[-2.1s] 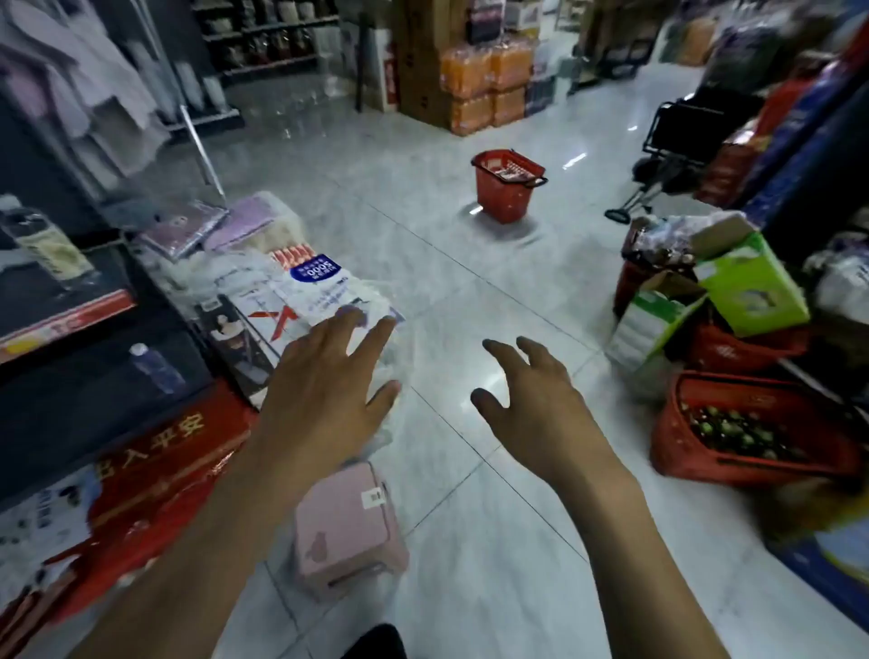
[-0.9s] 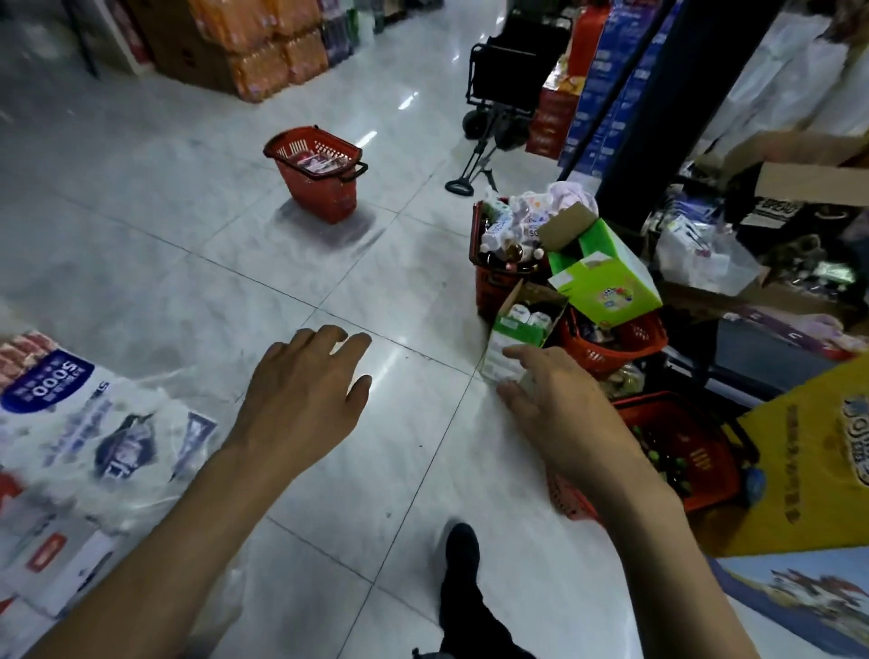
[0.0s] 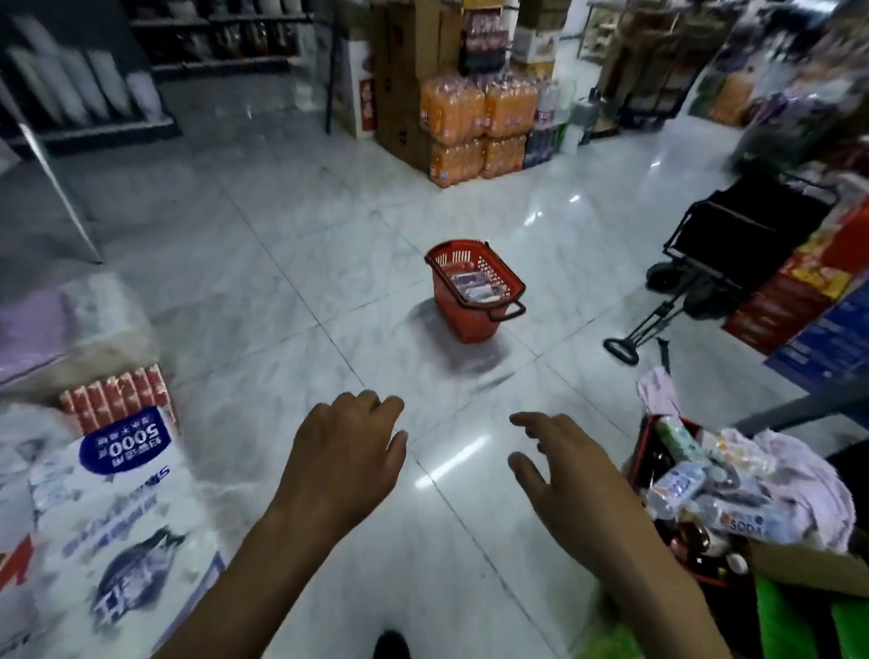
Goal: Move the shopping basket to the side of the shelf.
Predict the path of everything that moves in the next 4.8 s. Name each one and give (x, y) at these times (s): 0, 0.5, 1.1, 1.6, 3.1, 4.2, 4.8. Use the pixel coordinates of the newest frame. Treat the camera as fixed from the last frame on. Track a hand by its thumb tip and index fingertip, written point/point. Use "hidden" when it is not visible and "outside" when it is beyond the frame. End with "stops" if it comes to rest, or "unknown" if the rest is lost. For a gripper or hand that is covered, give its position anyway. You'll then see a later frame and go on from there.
red shopping basket: (474, 291) (474, 291) (474, 291) (474, 291) (470, 292) (545, 242) (565, 342)
left hand: (397, 434)/(389, 420) (444, 252)/(437, 252) (426, 158)/(422, 154) (438, 135)/(436, 136) (457, 245)/(455, 241) (597, 174)/(597, 174) (703, 309)/(724, 313)
right hand: (511, 452)/(509, 410) (532, 257)/(529, 255) (471, 165)/(471, 165) (469, 150)/(470, 157) (495, 297)/(504, 310) (544, 228)/(543, 239) (485, 301)/(469, 307)

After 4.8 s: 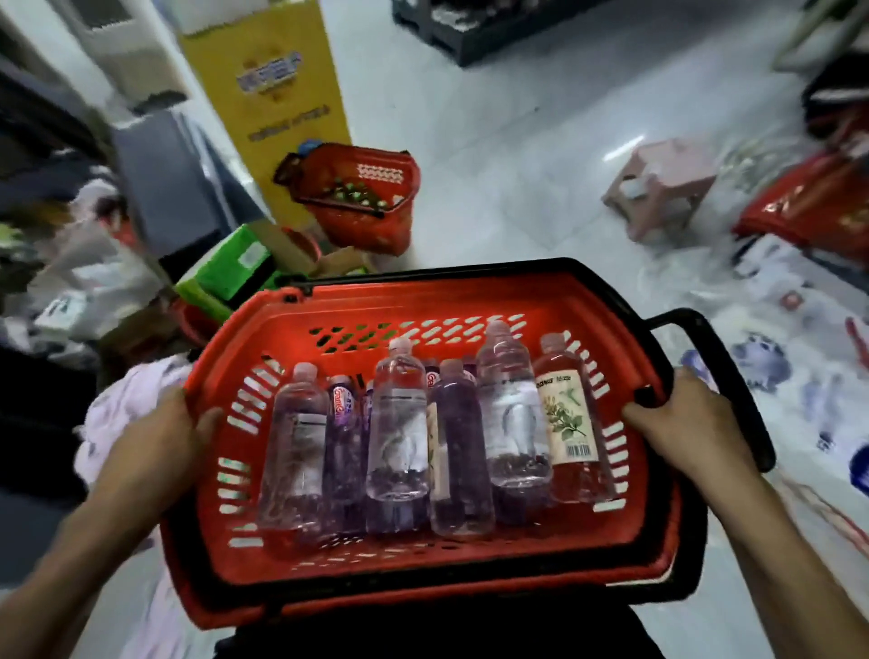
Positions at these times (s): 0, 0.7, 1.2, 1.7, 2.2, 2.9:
red shopping basket: (434, 442) (558, 134) (609, 28) outside outside outside
left hand: (217, 411)/(187, 402) (443, 86)/(424, 80) outside outside outside outside
right hand: (622, 406)/(646, 395) (697, 144)/(719, 144) (718, 52)/(737, 54) outside outside outside

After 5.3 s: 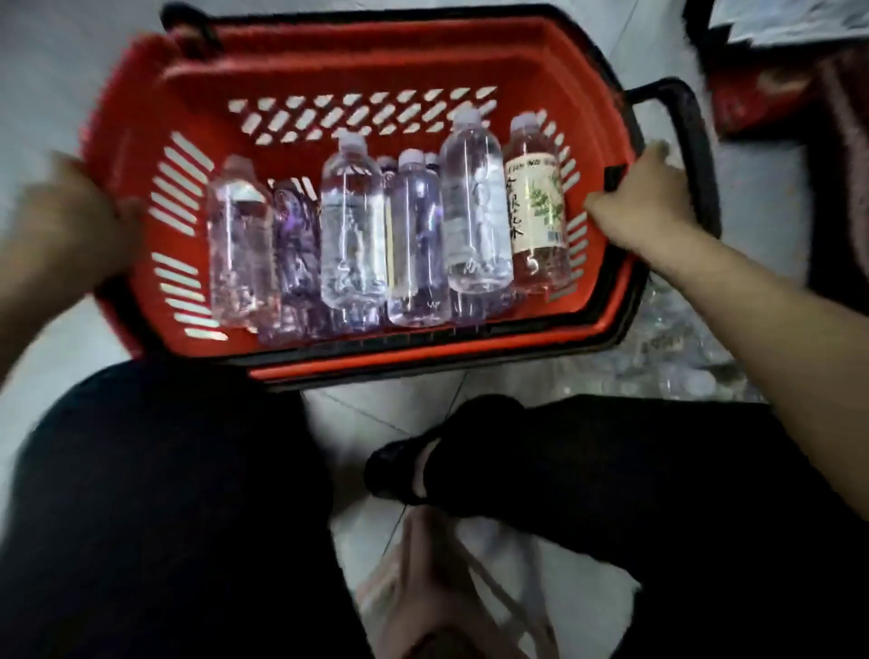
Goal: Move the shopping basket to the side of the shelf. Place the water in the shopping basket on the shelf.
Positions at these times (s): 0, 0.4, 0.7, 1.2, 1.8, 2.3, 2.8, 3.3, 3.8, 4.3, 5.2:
red shopping basket: hidden (372, 242) (368, 231) (369, 217) stops
clear bottle with cream floral label: (354, 224) (354, 224) (354, 224) (310, 214) hidden hidden hidden hidden hidden hidden hidden
clear bottle with cream floral label: (477, 207) (477, 207) (477, 207) (433, 214) hidden hidden hidden hidden hidden hidden hidden

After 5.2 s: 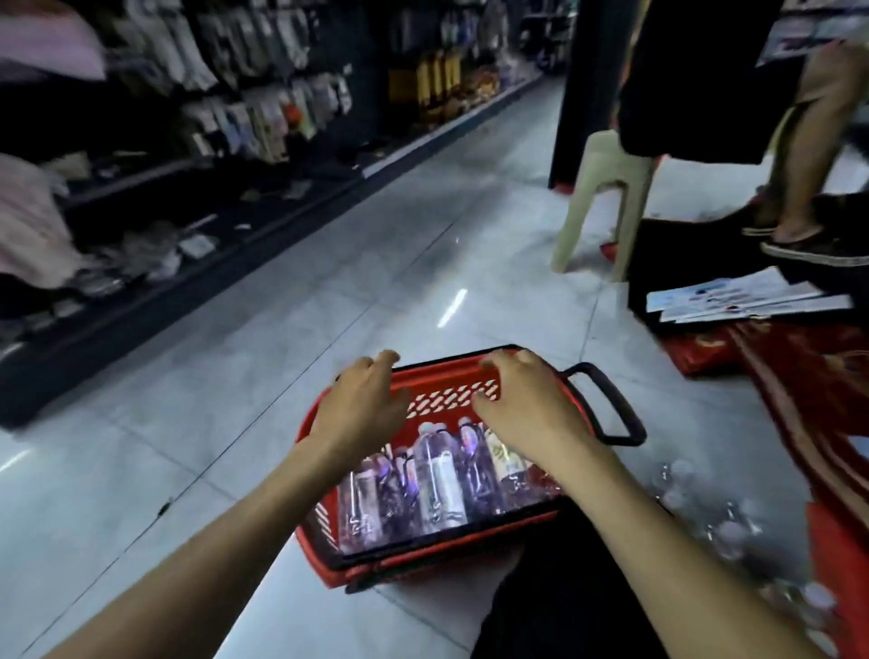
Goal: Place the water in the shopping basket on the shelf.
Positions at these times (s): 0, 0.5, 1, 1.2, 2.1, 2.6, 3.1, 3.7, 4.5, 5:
clear bottle with cream floral label: (358, 503) (356, 495) (358, 494) (358, 496) (396, 484) (401, 450) (645, 228) hidden hidden hidden
clear bottle with cream floral label: (440, 480) (432, 477) (435, 475) (432, 472) (435, 460) (441, 425) (734, 249) hidden hidden hidden
left hand: (404, 386)/(398, 356) (362, 494)/(365, 505) (370, 490)/(368, 483) (354, 477)/(357, 474) (404, 506)/(390, 485) (417, 475)/(404, 455) (666, 299)/(630, 236) unknown
right hand: (475, 390)/(481, 358) (419, 485)/(418, 447) (445, 480)/(444, 431) (442, 463)/(447, 436) (417, 474)/(438, 473) (433, 453)/(456, 428) (707, 316)/(715, 274) unknown

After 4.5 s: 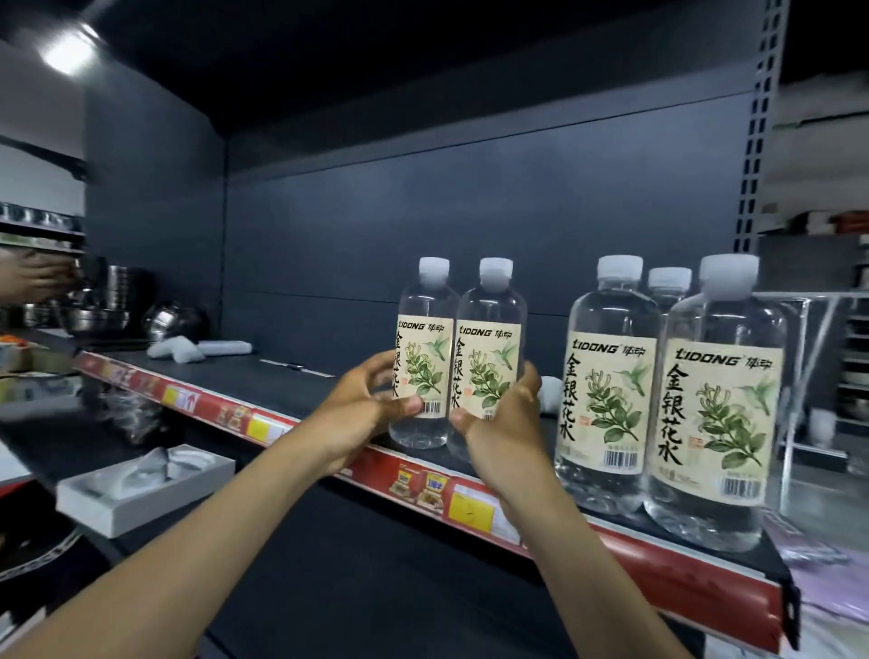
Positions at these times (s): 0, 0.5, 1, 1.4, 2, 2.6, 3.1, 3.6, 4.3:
left hand: (421, 407)/(416, 360) (431, 411)/(429, 366) (314, 449)/(320, 365) outside unknown
right hand: (446, 410)/(508, 356) (460, 418)/(533, 349) (349, 476)/(375, 378) outside unknown

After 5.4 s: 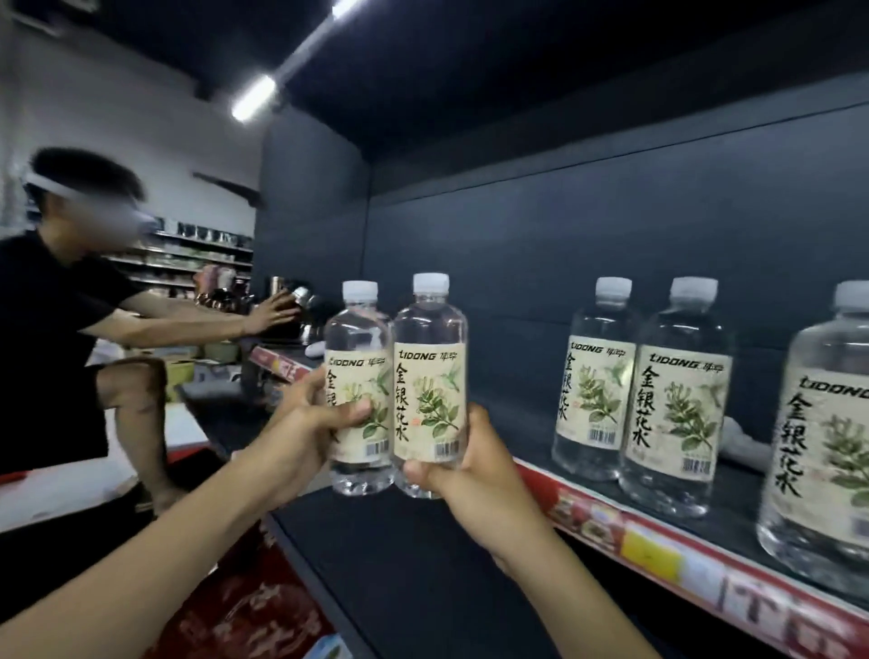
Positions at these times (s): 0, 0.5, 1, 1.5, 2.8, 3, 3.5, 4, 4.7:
clear bottle with cream floral label: (429, 387) (491, 359) (508, 358) (509, 360) hidden hidden hidden hidden hidden
clear bottle with cream floral label: (358, 391) (444, 353) (464, 352) (468, 353) hidden hidden hidden hidden hidden
left hand: (382, 422)/(373, 374) (456, 368)/(456, 346) (469, 392)/(466, 360) (472, 385)/(470, 363) unknown
right hand: (406, 470)/(430, 413) (468, 407)/(495, 381) (487, 411)/(554, 361) (486, 424)/(544, 354) unknown

